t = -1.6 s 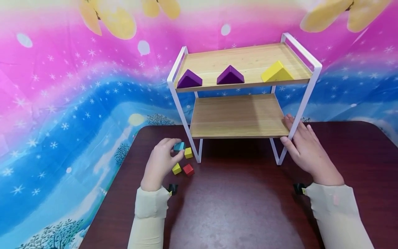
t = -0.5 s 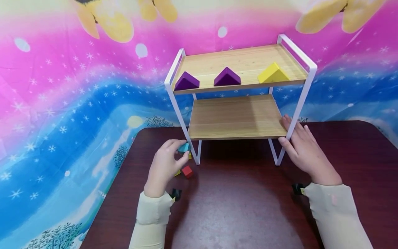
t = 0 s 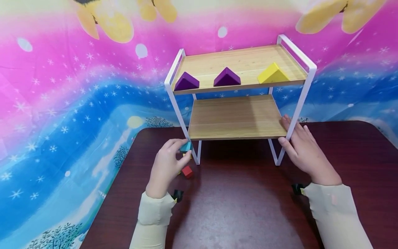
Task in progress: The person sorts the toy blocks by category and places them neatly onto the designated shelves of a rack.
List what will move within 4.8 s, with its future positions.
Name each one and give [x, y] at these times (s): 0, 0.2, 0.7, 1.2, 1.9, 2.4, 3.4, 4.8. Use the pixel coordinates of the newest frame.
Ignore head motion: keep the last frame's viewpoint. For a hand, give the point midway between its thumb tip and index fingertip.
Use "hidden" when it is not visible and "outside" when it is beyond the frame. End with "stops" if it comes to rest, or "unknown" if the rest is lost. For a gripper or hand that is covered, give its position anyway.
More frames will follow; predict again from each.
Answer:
teal cube block: [186, 147] [187, 146] [188, 146] [189, 144] [191, 143] [192, 142] [199, 136] [204, 130]
left hand: [191, 147] [192, 147] [193, 146] [194, 146] [195, 143] [196, 143] [203, 136] [207, 131]

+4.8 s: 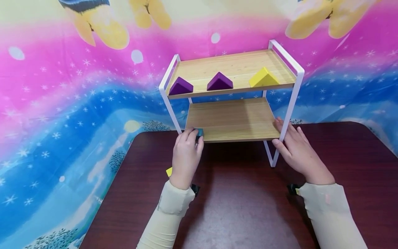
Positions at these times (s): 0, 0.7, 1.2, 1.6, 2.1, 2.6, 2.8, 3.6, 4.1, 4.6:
left hand: [202, 134] [199, 137] [194, 140] [190, 143] [181, 147] [181, 150] [181, 152] [179, 159] [179, 163] [178, 165]

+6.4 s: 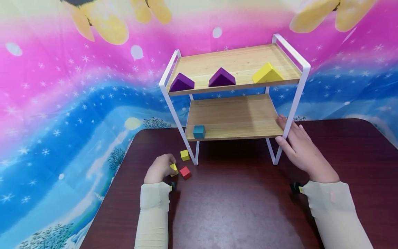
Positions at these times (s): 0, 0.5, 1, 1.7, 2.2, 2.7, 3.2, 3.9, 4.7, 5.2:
yellow cube block: [174, 169] [175, 167] [175, 164] [177, 160] [178, 158] [179, 157] [182, 156] [184, 156] [187, 157] [191, 157]
left hand: [178, 170] [178, 168] [178, 162] [181, 158] [183, 158] [185, 156] [188, 157] [189, 157] [193, 157] [196, 158]

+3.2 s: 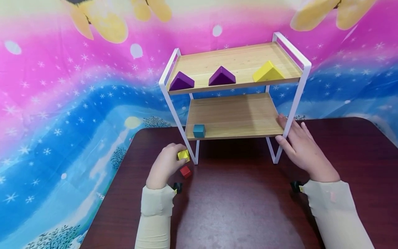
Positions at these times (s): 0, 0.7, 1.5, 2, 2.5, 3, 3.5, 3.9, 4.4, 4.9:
yellow cube block: [182, 156] [184, 156] [187, 156] [191, 157] [195, 156] [198, 153] [200, 151] [203, 151] [206, 150] [211, 149]
left hand: [188, 157] [189, 156] [193, 156] [196, 157] [200, 156] [203, 153] [205, 150] [208, 150] [210, 150] [215, 149]

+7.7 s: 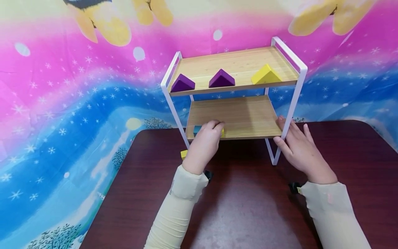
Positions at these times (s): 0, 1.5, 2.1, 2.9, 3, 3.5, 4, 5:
left hand: [226, 129] [217, 134] [197, 138] [182, 138] [182, 138] [184, 144] [184, 154] [189, 168]

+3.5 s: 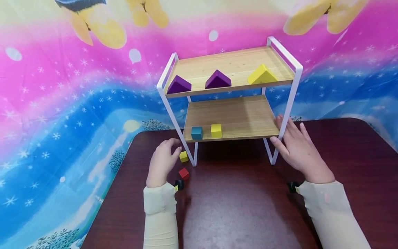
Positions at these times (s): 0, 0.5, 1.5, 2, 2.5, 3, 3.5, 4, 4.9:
left hand: [182, 145] [182, 155] [187, 169] [188, 174] [188, 175] [188, 175] [188, 175] [189, 174] [193, 171]

